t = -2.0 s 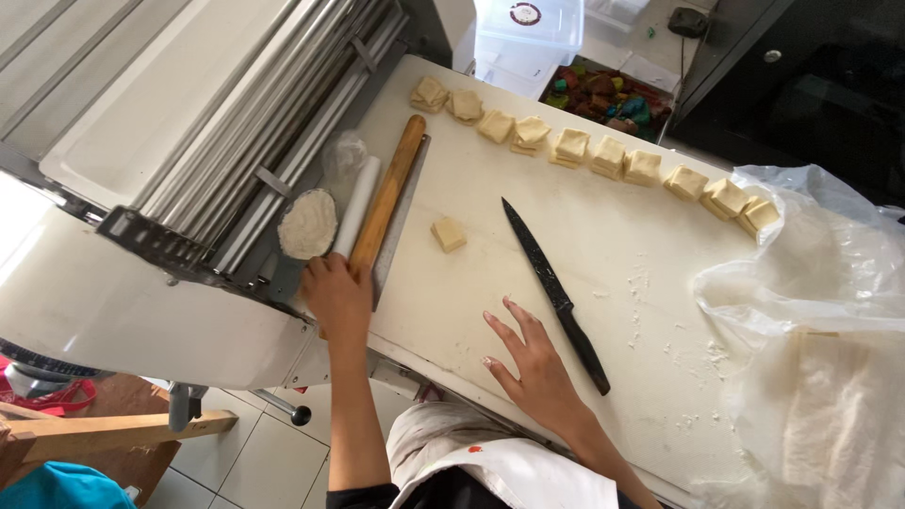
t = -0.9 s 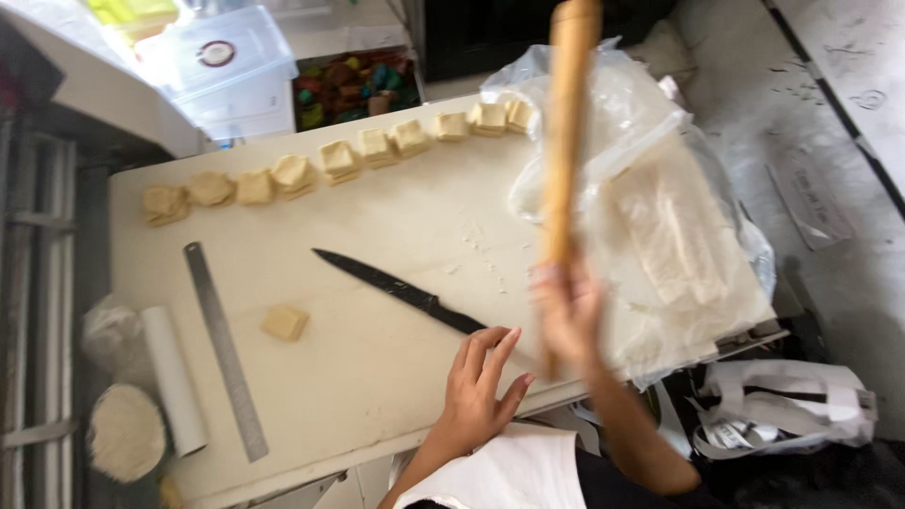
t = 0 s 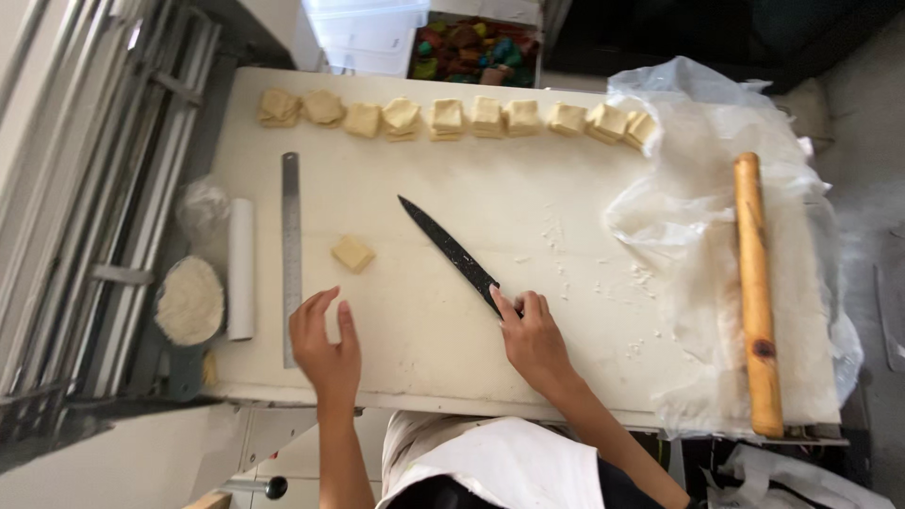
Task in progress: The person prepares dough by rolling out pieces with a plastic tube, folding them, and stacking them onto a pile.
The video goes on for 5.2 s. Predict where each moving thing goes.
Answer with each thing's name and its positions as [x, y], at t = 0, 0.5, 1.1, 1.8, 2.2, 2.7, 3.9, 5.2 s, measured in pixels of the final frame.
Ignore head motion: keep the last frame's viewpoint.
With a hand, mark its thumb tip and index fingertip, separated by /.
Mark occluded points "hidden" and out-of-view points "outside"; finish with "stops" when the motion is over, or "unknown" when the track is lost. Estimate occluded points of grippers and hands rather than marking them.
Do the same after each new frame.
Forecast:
black knife: [474, 273] [715, 290] [703, 275] stops
small dough block: [353, 253] [353, 253] [343, 247] [249, 175] [246, 186] stops
steel ruler: [291, 259] [291, 259] [291, 259] [274, 291] [285, 260] [278, 235] [304, 252] [304, 252]
white plastic tube: [240, 269] [240, 269] [240, 269] [240, 269] [240, 269] [230, 260] [684, 374] [605, 325]
stack of dough squares: [279, 109] [279, 109] [279, 109] [279, 109] [279, 109] [279, 109] [279, 120] [472, 217]
left hand: [344, 303]/[336, 292] [372, 291]/[366, 280] [287, 327]/[275, 316] [300, 365]/[291, 350] [285, 347]/[279, 337] [288, 342]/[292, 312] [283, 106]/[273, 107] [470, 225]/[463, 210]
right hand: [503, 322]/[495, 287] [699, 347]/[718, 316] [357, 257]/[358, 226] [253, 167]/[238, 152] [293, 180]/[276, 161] [238, 267]/[215, 264] [678, 376]/[675, 350] [595, 323]/[590, 307]

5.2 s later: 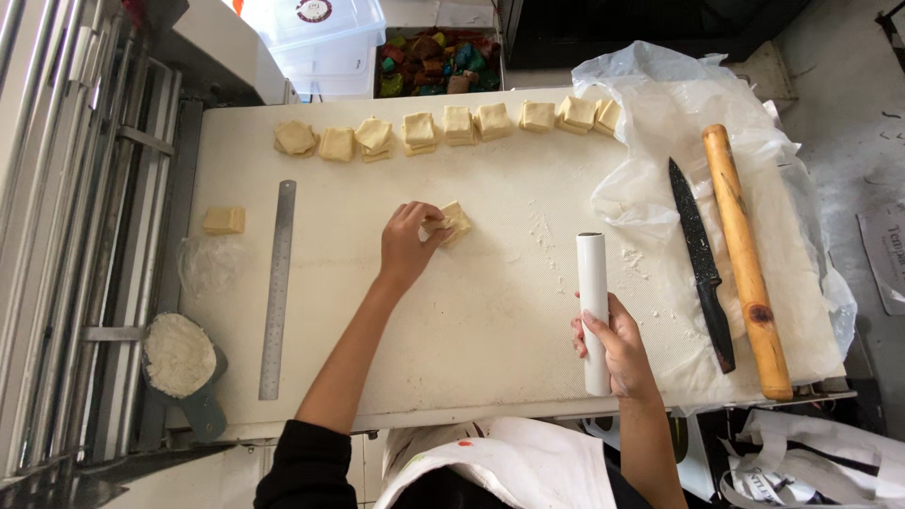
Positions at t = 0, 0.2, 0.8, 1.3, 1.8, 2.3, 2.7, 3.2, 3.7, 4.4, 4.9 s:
white plastic tube: [594, 314] [596, 315] [539, 298] [502, 326] [471, 298] [491, 351] [490, 361] [542, 387] [446, 329] [437, 318] [430, 295]
thin dough piece: hidden [439, 233] [481, 330] [474, 315] [474, 315] [477, 351] [491, 350] [467, 326] [436, 317] stops
left hand: [449, 230]/[440, 217] [445, 238]/[440, 224] [482, 348]/[477, 310] [476, 322]/[458, 285] [456, 272]/[439, 234] [495, 377]/[442, 315] [483, 358]/[493, 344] [454, 322]/[443, 308] [428, 317]/[404, 286] [418, 306]/[389, 274] [406, 272]/[379, 242]
right hand: [584, 313]/[577, 298] [585, 314]/[577, 298] [537, 323]/[548, 289] [492, 344]/[476, 310] [471, 280]/[468, 241] [506, 367]/[501, 325] [510, 376]/[514, 344] [568, 379]/[565, 369] [465, 335]/[455, 306] [446, 289]/[429, 254] [434, 256]/[424, 221]

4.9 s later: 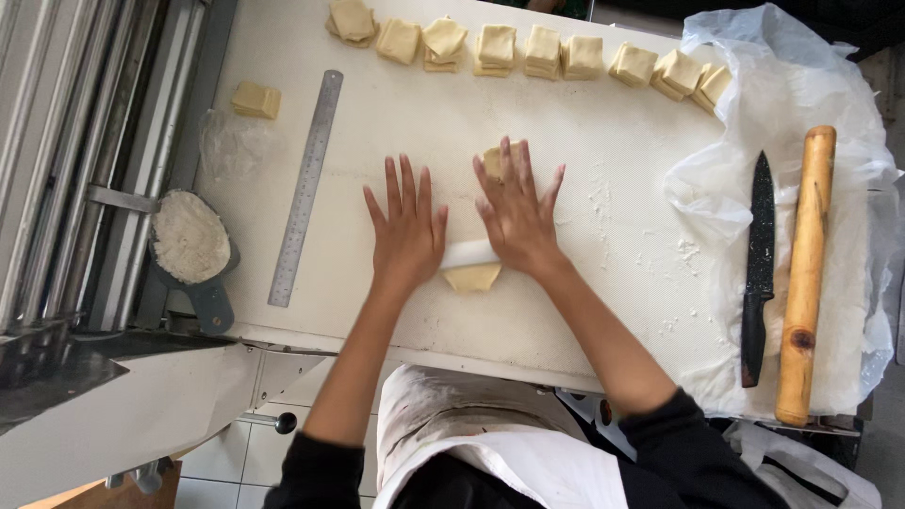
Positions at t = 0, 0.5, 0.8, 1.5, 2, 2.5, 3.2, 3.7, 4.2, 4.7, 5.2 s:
white plastic tube: [468, 253] [467, 292] [468, 298] [471, 308] [460, 244] [465, 294] [451, 302] [446, 305] [450, 305] [445, 217] [445, 217]
thin dough piece: [472, 273] [467, 281] [468, 294] [474, 299] [463, 242] [465, 293] [490, 305] [487, 301] [488, 244] [527, 264] [539, 293]
left hand: [445, 218]/[423, 177] [446, 279]/[414, 230] [445, 298]/[409, 252] [406, 309]/[396, 266] [419, 201]/[401, 154] [423, 287]/[400, 246] [482, 321]/[486, 288] [478, 298]/[470, 293] [499, 212]/[494, 218] [472, 234]/[512, 244] [496, 254]/[495, 261]
right hand: [482, 209]/[479, 165] [495, 277]/[500, 225] [509, 286]/[509, 240] [532, 286]/[531, 233] [510, 194]/[518, 139] [516, 277]/[521, 222] [517, 281]/[512, 250] [500, 321]/[507, 295] [512, 311]/[529, 260] [551, 246]/[541, 247] [582, 254]/[566, 263]

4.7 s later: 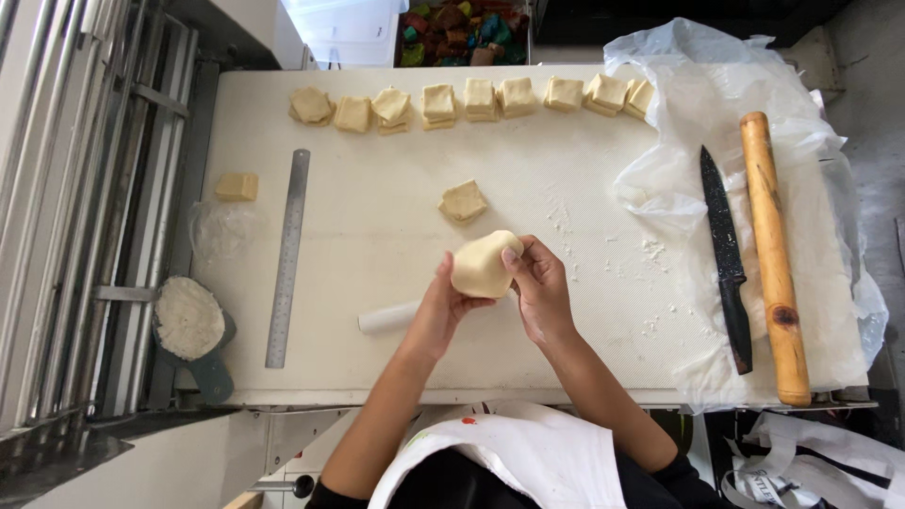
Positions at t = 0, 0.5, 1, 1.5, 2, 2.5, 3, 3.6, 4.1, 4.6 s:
thin dough piece: [484, 264] [495, 285] [467, 318] [484, 299] [492, 286] [491, 303] [478, 307] [266, 168] [260, 113] [260, 127]
left hand: [440, 252]/[482, 258] [461, 263]/[465, 272] [479, 285]/[471, 300] [455, 262]/[479, 285] [456, 281]/[462, 297] [483, 293]/[478, 302] [460, 289]/[456, 294] [284, 149]/[260, 132] [258, 134]/[255, 129] [230, 125]/[224, 122]
right hand: [509, 249]/[502, 252] [537, 251]/[527, 262] [477, 285]/[464, 296] [493, 269]/[489, 282] [532, 253]/[517, 267] [510, 267]/[511, 272] [506, 270]/[507, 278] [503, 265]/[475, 268] [528, 256]/[501, 256] [529, 263]/[509, 261]

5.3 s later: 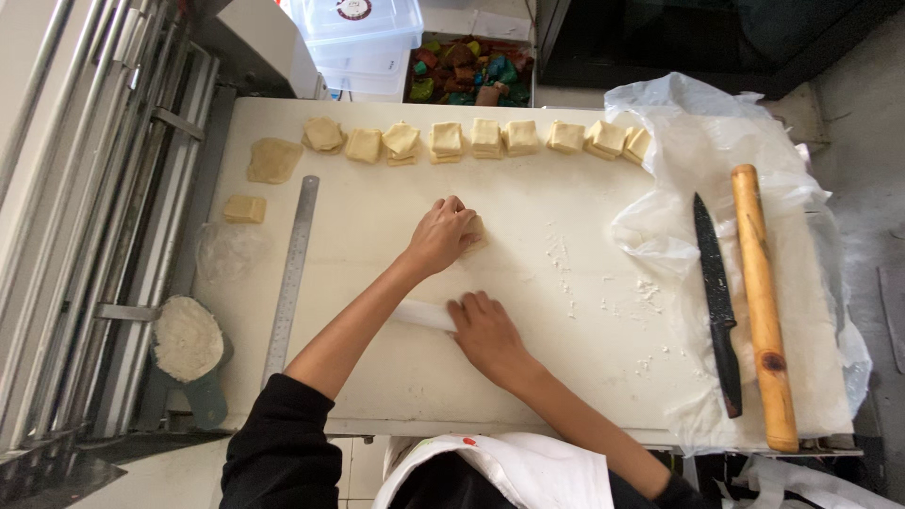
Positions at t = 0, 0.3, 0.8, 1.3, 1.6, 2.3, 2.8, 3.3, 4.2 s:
white plastic tube: [443, 318] [531, 309] [597, 300] [484, 350] [478, 347] [470, 301] [472, 370] [467, 315] [460, 381]
thin dough piece: hidden [473, 233] [483, 277] [476, 352] [476, 352] [468, 301] [471, 371] [465, 316] [468, 355]
left hand: [471, 238]/[474, 216] [472, 241]/[473, 227] [475, 276]/[483, 247] [448, 338]/[440, 307] [461, 326]/[454, 286] [445, 246]/[431, 214] [472, 392]/[431, 328] [456, 287]/[430, 240] [476, 342]/[467, 338]
right hand: [454, 337]/[453, 306] [548, 336]/[562, 311] [600, 329]/[620, 307] [512, 371]/[506, 339] [494, 334]/[488, 292] [487, 251]/[486, 215] [503, 372]/[502, 326] [484, 280]/[489, 239] [505, 395]/[498, 369]

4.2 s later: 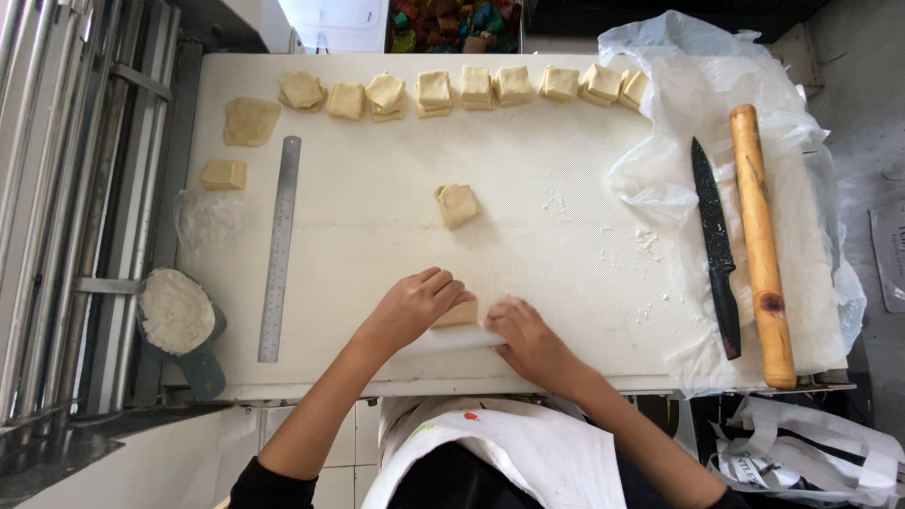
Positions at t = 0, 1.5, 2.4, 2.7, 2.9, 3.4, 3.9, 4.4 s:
white plastic tube: [450, 339] [429, 279] [429, 267] [420, 283] stops
thin dough piece: [457, 312] [421, 275] [421, 275] [421, 275] [421, 275] [415, 276] [410, 283] [408, 278]
left hand: [464, 299]/[455, 295] [397, 248]/[373, 211] [398, 232]/[377, 194] [379, 283]/[357, 282] [410, 309]/[384, 305] [410, 292]/[392, 296] [410, 301]/[398, 288] [413, 296]/[402, 280]
right hand: [495, 351]/[487, 325] [446, 237]/[437, 197] [451, 233]/[449, 199] [471, 283]/[482, 275] [464, 310]/[476, 287] [450, 297]/[447, 294] [439, 295]/[436, 286] [422, 287]/[421, 275]

